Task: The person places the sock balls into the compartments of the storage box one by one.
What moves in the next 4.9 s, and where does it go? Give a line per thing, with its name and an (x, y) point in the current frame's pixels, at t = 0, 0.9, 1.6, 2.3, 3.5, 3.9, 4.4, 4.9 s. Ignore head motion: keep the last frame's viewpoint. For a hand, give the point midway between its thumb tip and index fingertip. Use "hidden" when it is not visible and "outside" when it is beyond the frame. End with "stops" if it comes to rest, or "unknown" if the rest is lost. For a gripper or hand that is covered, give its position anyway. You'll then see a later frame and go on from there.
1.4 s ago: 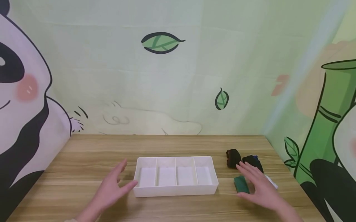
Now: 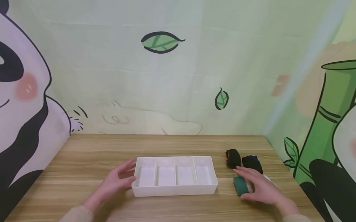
green and beige sock ball: (243, 186) (243, 186) (241, 184) (239, 176) (222, 168) (212, 169) (199, 171) (187, 174)
right hand: (229, 177) (230, 180) (228, 177) (225, 170) (211, 164) (201, 164) (190, 166) (178, 169)

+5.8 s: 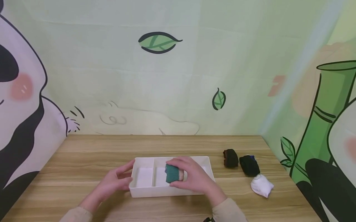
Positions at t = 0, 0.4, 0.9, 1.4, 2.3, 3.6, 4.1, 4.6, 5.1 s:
green and beige sock ball: (175, 174) (171, 172) (162, 172) (152, 171) (142, 171) (142, 176) stops
right hand: (167, 169) (164, 167) (156, 167) (147, 165) (139, 165) (142, 167) (155, 166) (167, 167) (183, 167)

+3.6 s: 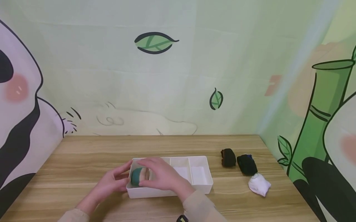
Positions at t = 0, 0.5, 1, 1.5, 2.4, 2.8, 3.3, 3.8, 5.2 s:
right hand: (140, 167) (153, 167) (165, 167) (181, 167) (215, 167) (228, 169) (237, 169) (246, 169) (248, 177)

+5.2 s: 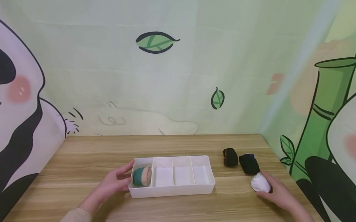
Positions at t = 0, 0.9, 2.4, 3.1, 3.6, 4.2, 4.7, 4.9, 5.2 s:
white sock ball: (261, 183) (260, 185) (241, 176) (230, 170) (223, 169) (213, 169) (203, 170) (199, 171) (194, 172)
right hand: (250, 176) (248, 177) (232, 169) (222, 164) (215, 163) (206, 163) (197, 164) (194, 165) (188, 166)

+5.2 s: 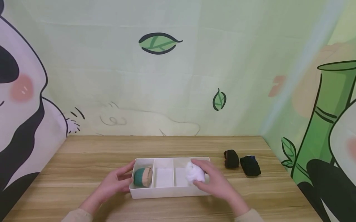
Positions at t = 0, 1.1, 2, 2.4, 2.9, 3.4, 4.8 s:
white sock ball: (195, 173) (178, 170) (171, 168) (168, 170) (165, 174) (164, 178) (164, 178)
right hand: (190, 167) (174, 164) (167, 162) (165, 164) (161, 167) (161, 167) (187, 161)

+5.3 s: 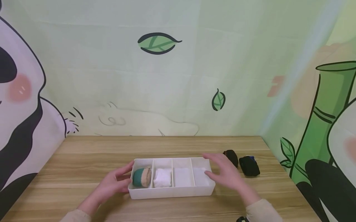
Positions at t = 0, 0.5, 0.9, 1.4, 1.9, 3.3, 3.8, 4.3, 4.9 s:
right hand: (200, 159) (214, 160) (224, 161) (230, 162) (236, 162) stops

